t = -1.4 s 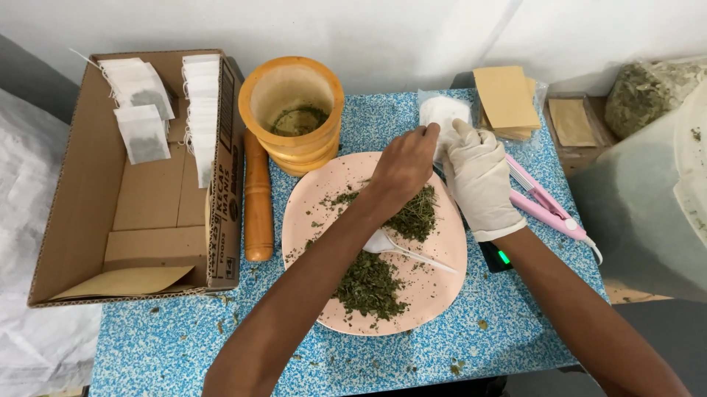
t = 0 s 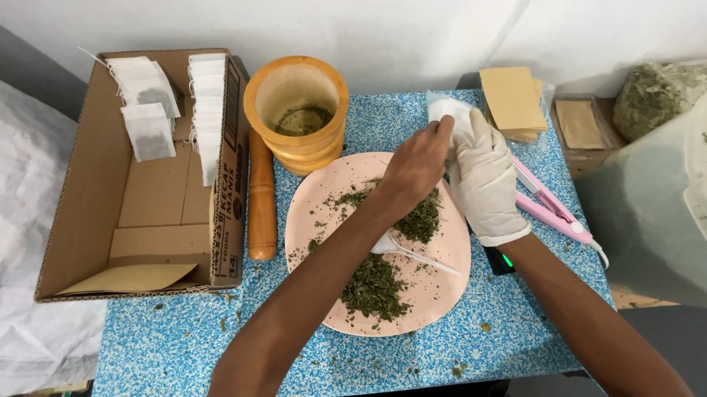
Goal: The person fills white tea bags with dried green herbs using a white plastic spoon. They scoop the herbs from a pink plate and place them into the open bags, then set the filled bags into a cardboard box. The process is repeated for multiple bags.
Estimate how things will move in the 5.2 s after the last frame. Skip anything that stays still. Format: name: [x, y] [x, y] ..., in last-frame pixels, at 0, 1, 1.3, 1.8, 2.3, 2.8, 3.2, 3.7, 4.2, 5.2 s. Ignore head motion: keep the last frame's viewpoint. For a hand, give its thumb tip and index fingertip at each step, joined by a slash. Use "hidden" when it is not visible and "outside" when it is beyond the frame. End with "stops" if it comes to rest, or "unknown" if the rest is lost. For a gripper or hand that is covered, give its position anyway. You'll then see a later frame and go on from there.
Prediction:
white empty tea bag: [461, 130] [479, 158] [423, 193] [373, 229] [371, 209] [353, 207] [364, 199] [370, 194] [365, 204] [366, 218]
left hand: [435, 151]/[449, 136] [442, 166]/[455, 131] [431, 204]/[419, 146] [364, 219]/[364, 222] [363, 227]/[353, 202] [362, 227]/[357, 199] [358, 224]/[361, 193] [356, 230]/[366, 210] [360, 222]/[363, 222] [373, 239]/[366, 198]
right hand: [453, 154]/[466, 115] [511, 152]/[508, 148] [453, 183]/[446, 174] [386, 220]/[382, 217] [386, 222]/[395, 199] [366, 236]/[372, 220] [378, 233]/[373, 229] [367, 233]/[368, 224] [369, 232]/[377, 220] [376, 237]/[387, 229]

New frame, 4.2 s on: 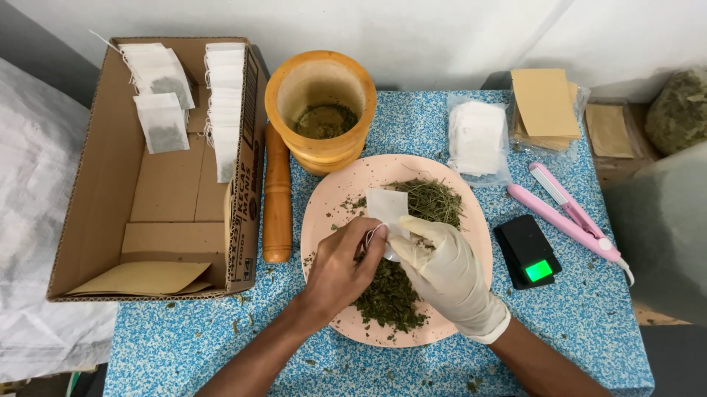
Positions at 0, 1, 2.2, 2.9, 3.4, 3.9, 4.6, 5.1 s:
white empty tea bag: [388, 213] [389, 227] [400, 232] [399, 232] [396, 236] [396, 240] [393, 236] [389, 242]
left hand: [383, 232]/[385, 231] [395, 250]/[391, 208] [386, 240]/[389, 241] [382, 241]/[383, 241] [395, 249]/[394, 240] [391, 238]/[388, 244] [402, 255]/[402, 212] [410, 273]/[399, 210]
right hand: [390, 241]/[400, 229] [397, 246]/[409, 239] [402, 241]/[417, 228] [407, 242]/[425, 227] [399, 245]/[406, 237] [415, 230]/[407, 230] [403, 246]/[401, 245] [407, 252]/[390, 248]

